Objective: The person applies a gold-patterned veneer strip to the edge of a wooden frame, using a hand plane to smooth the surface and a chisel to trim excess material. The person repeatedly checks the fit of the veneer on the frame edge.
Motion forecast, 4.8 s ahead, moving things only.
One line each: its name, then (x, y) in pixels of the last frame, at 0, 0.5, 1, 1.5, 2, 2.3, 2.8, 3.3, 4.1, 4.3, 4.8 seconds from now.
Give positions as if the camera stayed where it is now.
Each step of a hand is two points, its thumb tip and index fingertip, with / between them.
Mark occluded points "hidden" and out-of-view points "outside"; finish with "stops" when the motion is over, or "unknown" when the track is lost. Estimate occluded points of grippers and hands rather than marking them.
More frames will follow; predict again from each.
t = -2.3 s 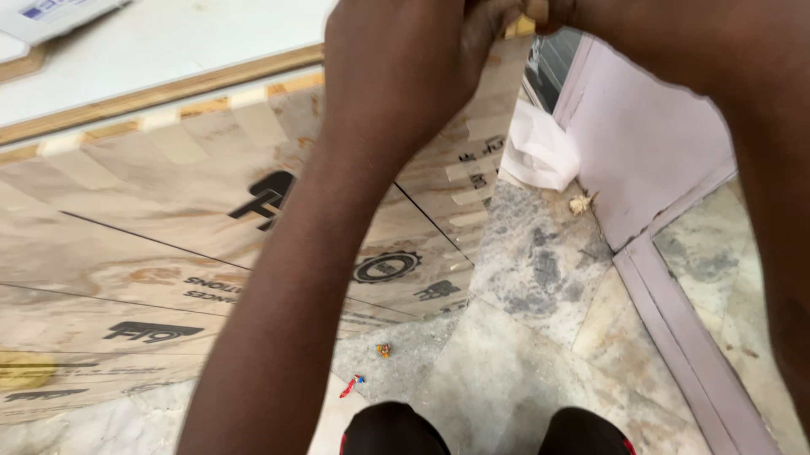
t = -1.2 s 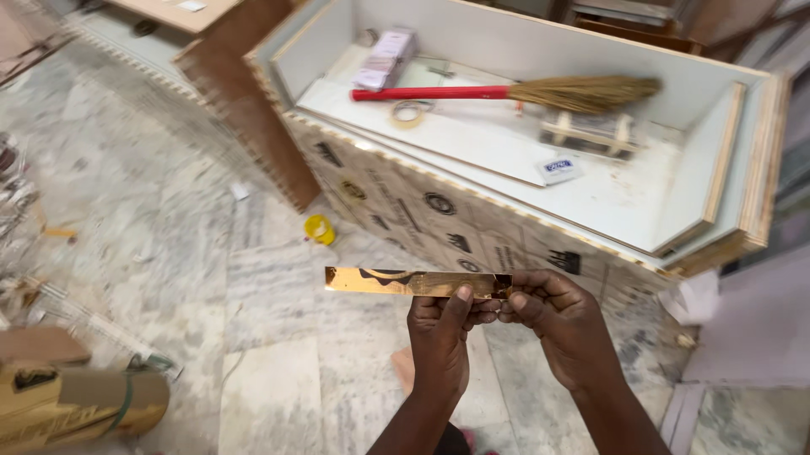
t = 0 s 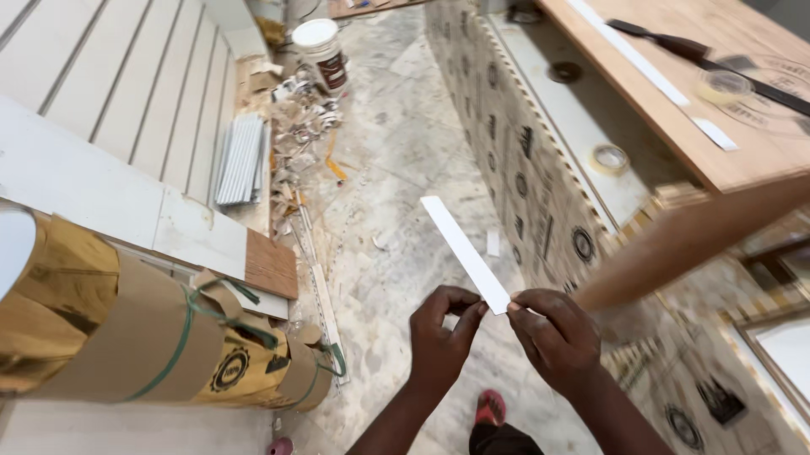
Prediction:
gold-patterned veneer strip: (466, 255) (416, 111) (395, 5) outside outside outside outside outside outside stops
left hand: (483, 304)/(473, 300) (407, 111)/(407, 108) outside/(394, 1) outside outside outside outside outside outside stops
right hand: (505, 310)/(514, 308) (426, 114)/(427, 114) outside/(405, 11) outside outside outside outside outside outside stops

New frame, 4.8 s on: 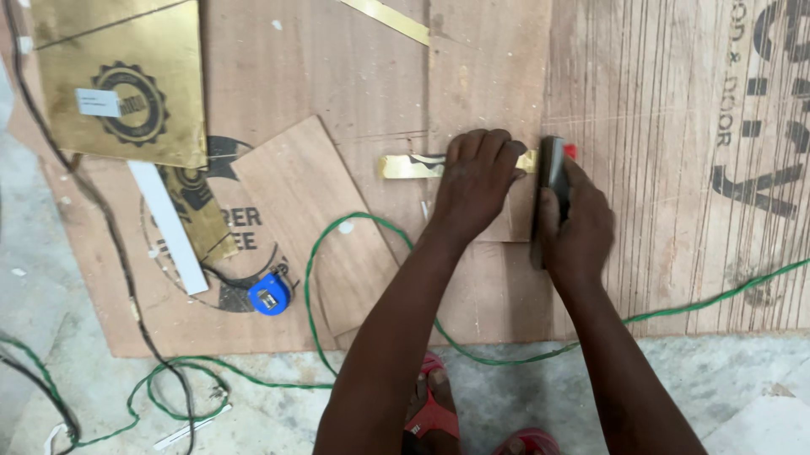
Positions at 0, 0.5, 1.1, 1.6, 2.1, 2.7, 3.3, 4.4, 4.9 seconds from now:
gold-patterned veneer strip: (453, 164) (295, 206) (309, 173) (330, 220) (331, 237) (306, 316) (328, 308) (346, 319) (310, 312)
metal hand plane with red knob: (551, 200) (609, 243) stops
small rectangular plywood piece: (323, 225) (325, 233) (375, 215) (375, 212) (376, 211) (375, 210) (385, 216) (489, 171) (580, 46)
long plywood plank: (487, 95) (487, 95) (488, 85) (487, 86) (488, 85) (492, 82) (454, 93) (401, 93) (352, 103)
left hand: (521, 173)/(520, 146) (342, 230)/(289, 186) (341, 191)/(293, 182) (364, 236)/(318, 215) (372, 262)/(318, 215) (385, 304)/(316, 230) (407, 296)/(348, 219) (363, 248)/(368, 230) (305, 246)/(308, 236)
right hand: (550, 193)/(574, 162) (476, 247)/(511, 221) (471, 242)/(540, 190) (507, 213)/(533, 202) (507, 218)/(532, 207) (510, 209)/(534, 199) (479, 208)/(499, 202) (460, 243)/(535, 201) (591, 87)/(658, 57)

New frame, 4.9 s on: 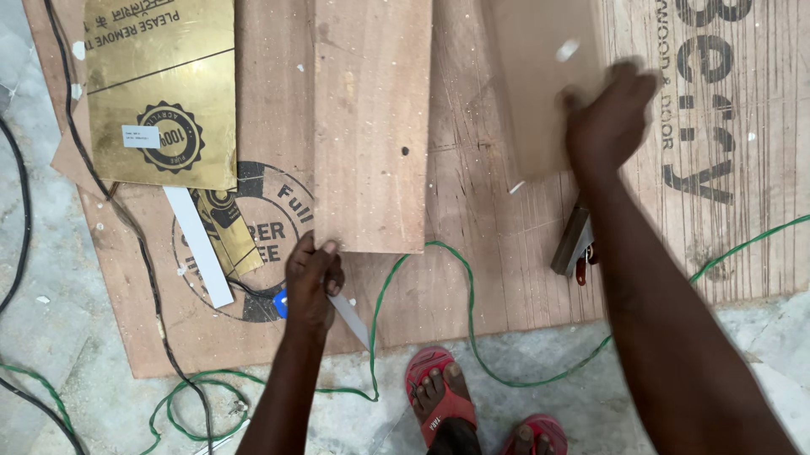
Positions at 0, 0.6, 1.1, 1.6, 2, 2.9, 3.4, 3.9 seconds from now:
gold-patterned veneer strip: (339, 303) (320, 312) (315, 317) (311, 321) (307, 324) (476, 179) (479, 163) (480, 164)
metal hand plane with red knob: (576, 240) (576, 240) (576, 240) (576, 240) (576, 240) (576, 240) (589, 210) (589, 216)
small rectangular plywood piece: (547, 76) (482, 128) (495, 136) (505, 114) stops
long plywood plank: (372, 124) (352, 125) (423, 122) (449, 122) (438, 106) stops
green electrical cord: (433, 244) (433, 244) (433, 244) (433, 244) (426, 242) (447, 314) stops
left hand: (333, 245)/(334, 238) (304, 249)/(307, 249) (389, 235)/(393, 238) (417, 232)/(414, 241) (398, 265)/(389, 263) (484, 132)/(461, 95) (471, 203)/(478, 148) (473, 203)/(476, 149)
right hand: (559, 106)/(606, 81) (455, 210)/(471, 176) (472, 231)/(514, 176) (495, 275)/(503, 256) (478, 252)/(495, 227) (482, 207)/(483, 200) (583, 211)/(596, 194) (592, 210)/(609, 197)

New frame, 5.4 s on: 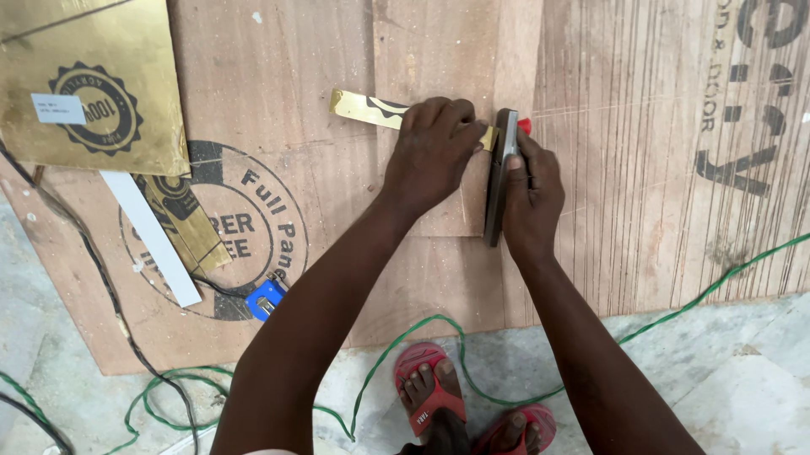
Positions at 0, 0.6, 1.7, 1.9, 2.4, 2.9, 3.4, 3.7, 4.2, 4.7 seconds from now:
metal hand plane with red knob: (502, 174) (500, 165) (505, 161) (507, 147) (505, 153) (502, 181) (503, 180) (505, 161) (501, 182) (507, 139)
right hand: (511, 159)/(517, 131) (517, 140)/(513, 123) (518, 129)/(521, 103) (519, 121)/(520, 96) (519, 127)/(518, 101) (516, 149)/(515, 123) (515, 150)/(514, 124) (519, 136)/(519, 108) (516, 147)/(516, 122) (521, 119)/(522, 96)

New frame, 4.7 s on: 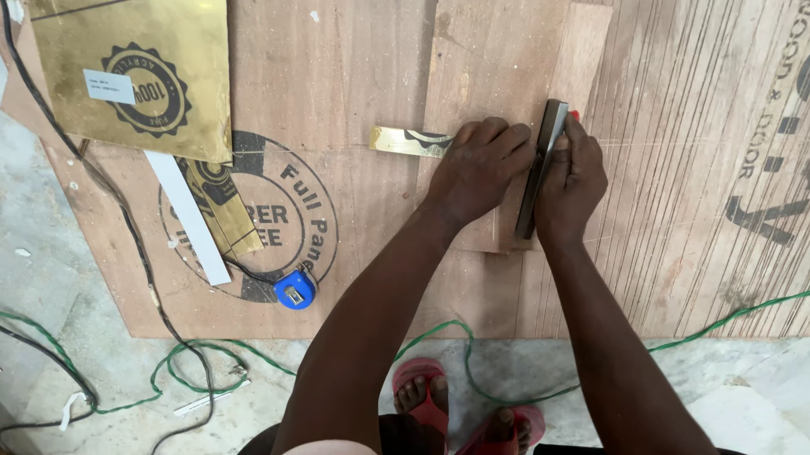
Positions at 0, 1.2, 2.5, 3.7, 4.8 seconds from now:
metal hand plane with red knob: (543, 167) (543, 175) (543, 182) (530, 214) (538, 189)
right hand: (560, 151)/(564, 129) (560, 157)/(566, 133) (565, 159)/(568, 134) (556, 176)/(558, 153) (563, 161)/(566, 139)

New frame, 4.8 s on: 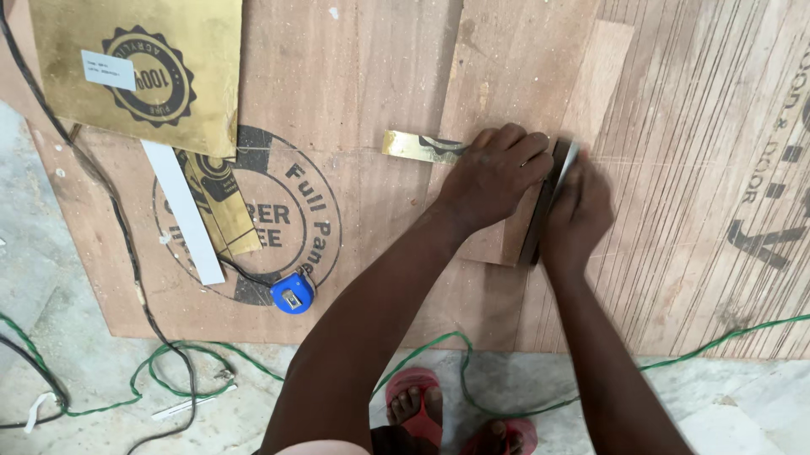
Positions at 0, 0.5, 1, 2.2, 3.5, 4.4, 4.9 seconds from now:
metal hand plane with red knob: (549, 200) (553, 199) (549, 204) (550, 200) (615, 207) (615, 207) (625, 260)
left hand: (531, 172)/(540, 165) (531, 173)/(543, 166) (534, 165)/(544, 158) (536, 168)/(544, 161) (535, 174)/(543, 149) (522, 175)/(543, 157) (551, 184)/(569, 155)
right hand: (578, 172)/(581, 151) (578, 172)/(582, 152) (578, 168)/(580, 151) (584, 155)/(581, 141) (647, 181)/(649, 161) (654, 171)/(643, 176) (634, 274)/(645, 222)

